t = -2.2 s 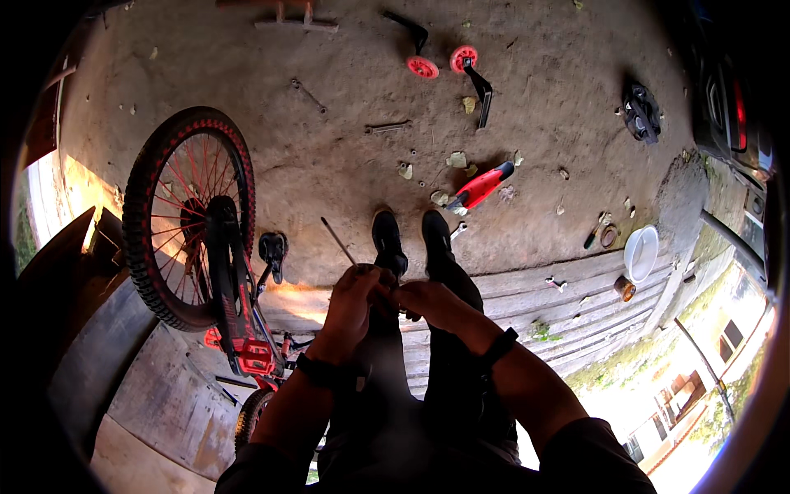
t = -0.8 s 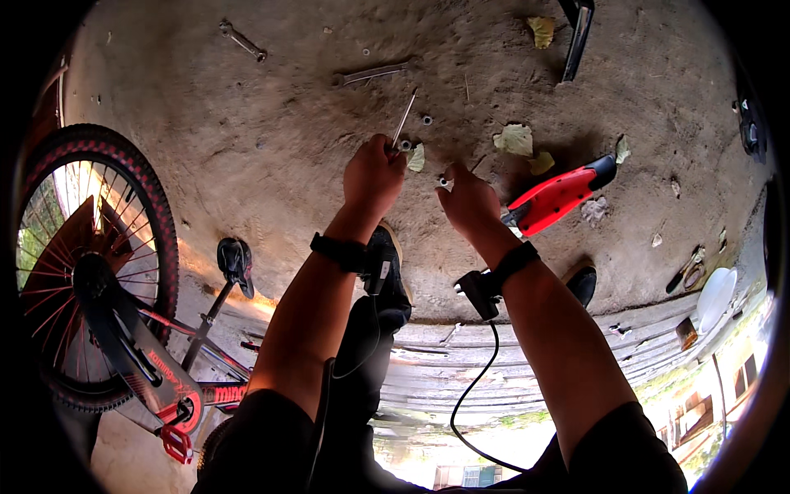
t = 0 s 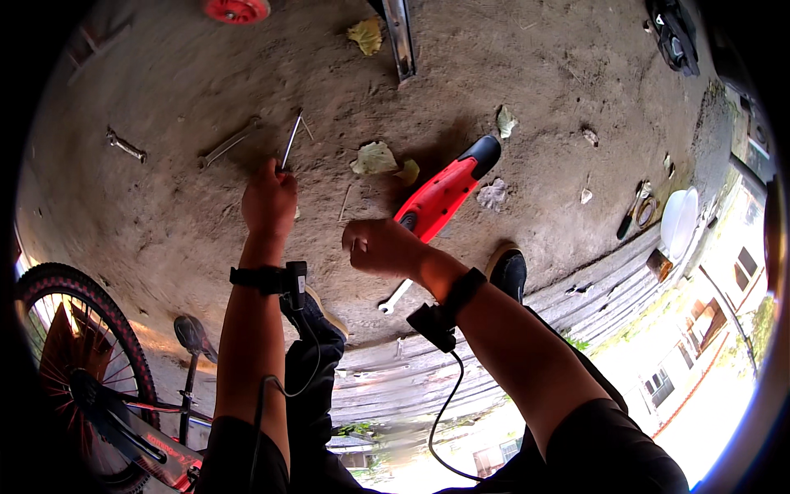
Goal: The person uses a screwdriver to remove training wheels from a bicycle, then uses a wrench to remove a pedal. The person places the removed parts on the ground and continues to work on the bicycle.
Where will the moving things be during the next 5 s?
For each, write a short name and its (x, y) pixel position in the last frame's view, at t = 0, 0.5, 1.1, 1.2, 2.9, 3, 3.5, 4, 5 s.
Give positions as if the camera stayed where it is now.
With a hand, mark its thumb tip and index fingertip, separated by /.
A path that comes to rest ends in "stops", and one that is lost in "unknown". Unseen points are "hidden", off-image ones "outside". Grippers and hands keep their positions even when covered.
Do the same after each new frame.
red-handled screwdriver: (285, 163) (278, 192) (276, 164) (268, 169) (701, 316) (698, 314) (652, 318) (655, 324) (633, 369)
translucent plastic basin: (679, 224) (679, 224) (679, 224) (679, 224) (679, 224) (679, 224) (679, 224) (654, 213) (708, 172)
handful of small metal nuts: hidden hidden hidden hidden hidden hidden hidden (635, 204) (693, 129)
left hand: (287, 176)/(280, 171) (287, 210)/(280, 209) (287, 180)/(272, 178) (278, 183)/(270, 183) (694, 335)/(692, 330) (692, 334)/(689, 330) (645, 342)/(642, 339) (651, 335)/(642, 339) (641, 372)/(629, 372)
right hand: (355, 258)/(351, 252) (384, 301)/(383, 304) (421, 257)/(415, 260) (417, 255)/(411, 259) (671, 277)/(670, 269) (672, 273)/(671, 265) (658, 239)/(655, 231) (647, 258)/(640, 260) (709, 227)/(701, 214)

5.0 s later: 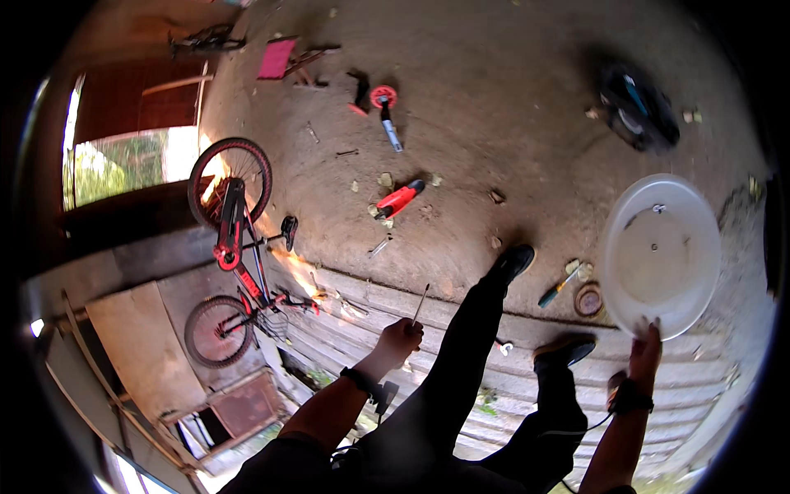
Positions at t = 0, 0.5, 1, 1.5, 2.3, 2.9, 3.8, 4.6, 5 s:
red-handled screwdriver: (415, 319) (343, 282) (284, 264) (257, 253) (224, 216) (224, 189) (262, 161) (234, 171) (205, 183)
translucent plastic basin: (659, 256) (442, 217) (323, 173) (273, 184) (210, 93) (226, 118) (259, 146) (248, 168) (248, 168)
handful of small metal nuts: (658, 212) (410, 218) (317, 205) (277, 219) (213, 111) (231, 135) (260, 161) (227, 181) hidden
left hand: (421, 332)/(418, 329) (357, 299)/(363, 288) (290, 250)/(301, 252) (259, 231)/(266, 233) (221, 201)/(227, 201) (223, 179)/(227, 180) (256, 155)/(266, 156) (231, 163)/(235, 159) (204, 185)/(208, 183)
right hand: (652, 327)/(653, 316) (497, 243)/(512, 220) (347, 122)/(363, 126) (253, 107)/(274, 106) (203, 67)/(210, 69) (219, 95)/(223, 94) (252, 127)/(256, 126) (217, 152)/(224, 152) (188, 175)/(196, 182)

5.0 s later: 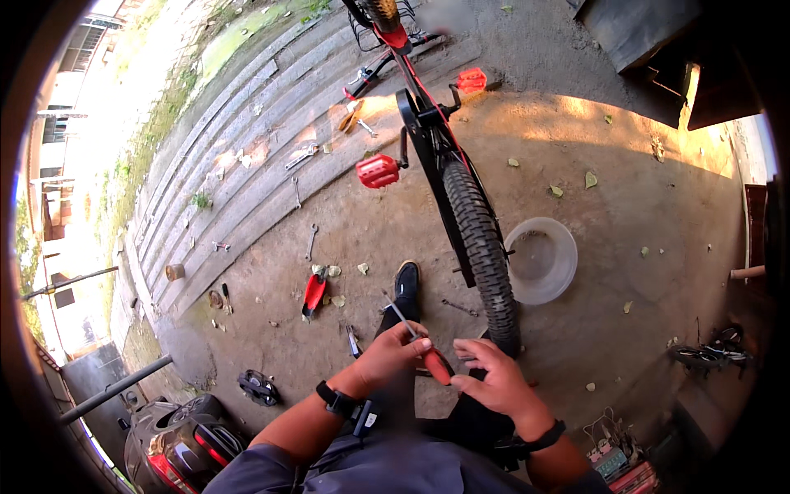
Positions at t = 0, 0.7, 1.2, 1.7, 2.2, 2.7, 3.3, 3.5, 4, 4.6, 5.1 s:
red-handled screwdriver: (422, 346) (458, 312) (474, 315) (458, 311) (441, 328) (433, 328) (436, 319) (434, 314) (429, 317) (425, 305) (412, 303)
black and red chain guard: (431, 167) (431, 167) (431, 167) (418, 139) (412, 143) (393, 156) (396, 167) (397, 166) (393, 178) (389, 170) (384, 171)
left hand: (428, 341)/(428, 338) (360, 288)/(373, 290) (375, 126)/(378, 120) (402, 94)/(411, 97) (392, 99)/(388, 107) (377, 98)/(387, 107) (377, 108)/(386, 110) (378, 111)/(385, 112) (378, 124)/(384, 119) (372, 119)/(374, 117) (359, 147)/(375, 121)
right hand: (456, 378)/(461, 343) (439, 318)/(441, 308) (458, 314)/(477, 305) (440, 303)/(464, 306) (428, 319)/(435, 318) (418, 320)/(430, 316) (420, 311)/(431, 308) (420, 305)/(431, 305) (416, 304)/(429, 307) (412, 293)/(424, 297) (396, 300)/(407, 296)

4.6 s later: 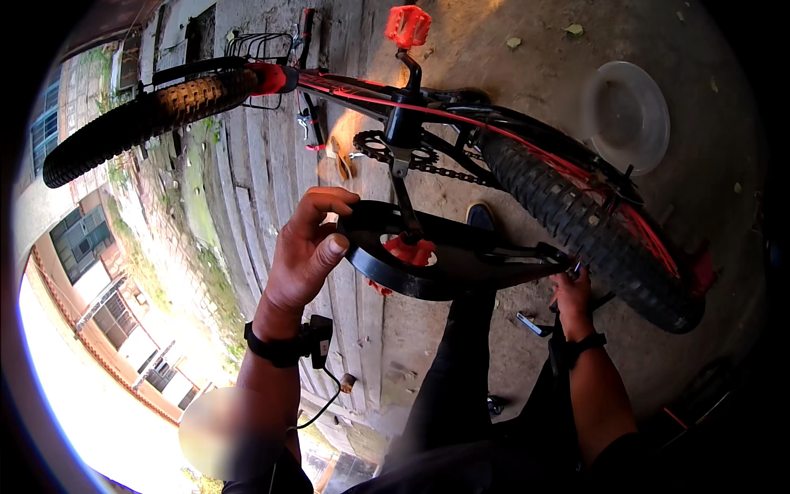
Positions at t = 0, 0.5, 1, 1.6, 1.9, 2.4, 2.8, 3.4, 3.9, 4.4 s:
red-handled screwdriver: (575, 270) (562, 281) (536, 269) (509, 266) (507, 273) (525, 216) (515, 217) (509, 205) (587, 314) (617, 237)
black and red chain guard: (434, 253) (437, 246) (429, 238) (385, 257) (379, 254) (387, 213) (386, 210) (415, 176) (396, 164) (396, 164)
red bicycle pedal: (405, 257) (405, 257) (405, 257) (381, 266) (385, 262) (398, 255) (400, 256) (400, 260) (383, 261) (375, 259)
left hand: (345, 246)/(347, 210) (374, 266)/(355, 204) (373, 253)/(359, 184) (391, 285)/(386, 247) (380, 267)/(390, 241) (366, 243)/(403, 226) (369, 245)/(407, 228) (370, 244)/(406, 236) (339, 251)/(379, 247) (427, 299)/(439, 293)
right hand: (555, 272)/(567, 261) (546, 291)/(552, 276) (518, 291)/(525, 273) (485, 290)/(493, 277) (483, 294)/(492, 283) (481, 240)/(487, 223) (472, 239)/(475, 217) (479, 215)/(483, 190) (579, 318)/(582, 302) (661, 235)/(656, 237)

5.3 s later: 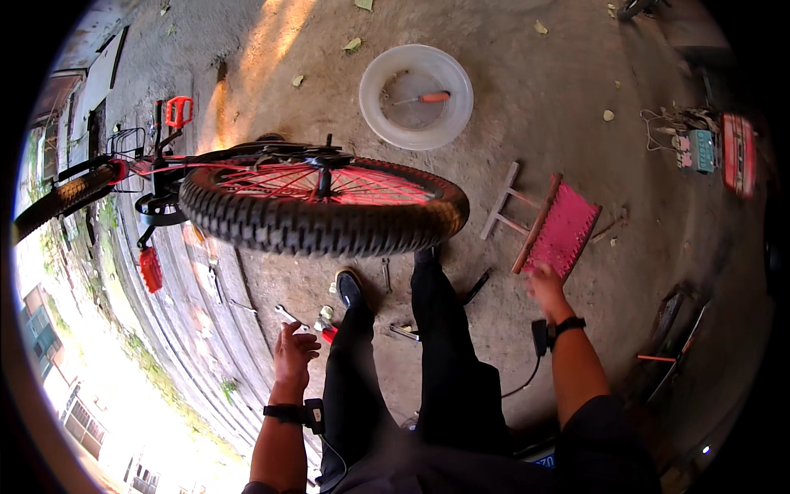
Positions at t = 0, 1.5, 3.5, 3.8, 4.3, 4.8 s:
steel combination wrench: hidden (444, 217) (415, 302) (317, 362) (186, 391) (94, 310)
left hand: (285, 323)/(302, 322) (416, 300)/(407, 296) (407, 311)/(405, 309) (324, 361)/(329, 359) (212, 387)/(210, 376) (130, 318)/(136, 307)
right hand: (531, 274)/(533, 266) (569, 302)/(569, 293) (540, 264)/(542, 257) (442, 304)/(444, 286) (235, 323)/(244, 302) (155, 261)/(174, 245)

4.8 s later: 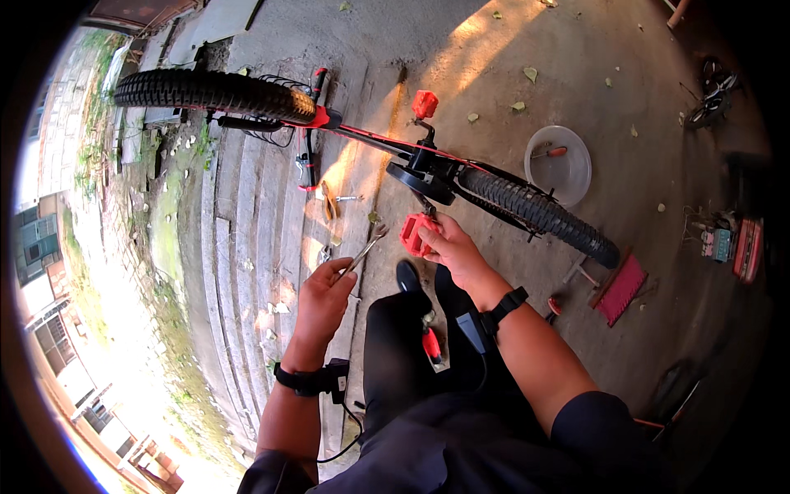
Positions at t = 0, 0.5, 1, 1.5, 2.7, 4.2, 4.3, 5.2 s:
red bicycle pedal: (420, 235) (418, 239) (418, 239) (403, 235) (405, 242) (395, 228) stops
steel combination wrench: (358, 257) (400, 208) (411, 193) (393, 195) hidden (349, 210) (359, 208) (360, 199)
left hand: (353, 277)/(352, 267) (380, 233)/(378, 226) (384, 216)/(384, 209) (379, 206)/(361, 204) (405, 224)/(407, 216) (350, 253)/(352, 251) (349, 252)/(349, 248) (342, 244)/(341, 236)
right hand: (424, 230)/(421, 221) (416, 234)/(418, 226) (416, 235)/(418, 231) (395, 234)/(401, 229) (396, 246)/(401, 235) (411, 221)/(396, 213) (413, 220)/(398, 213) (414, 215)/(404, 210)

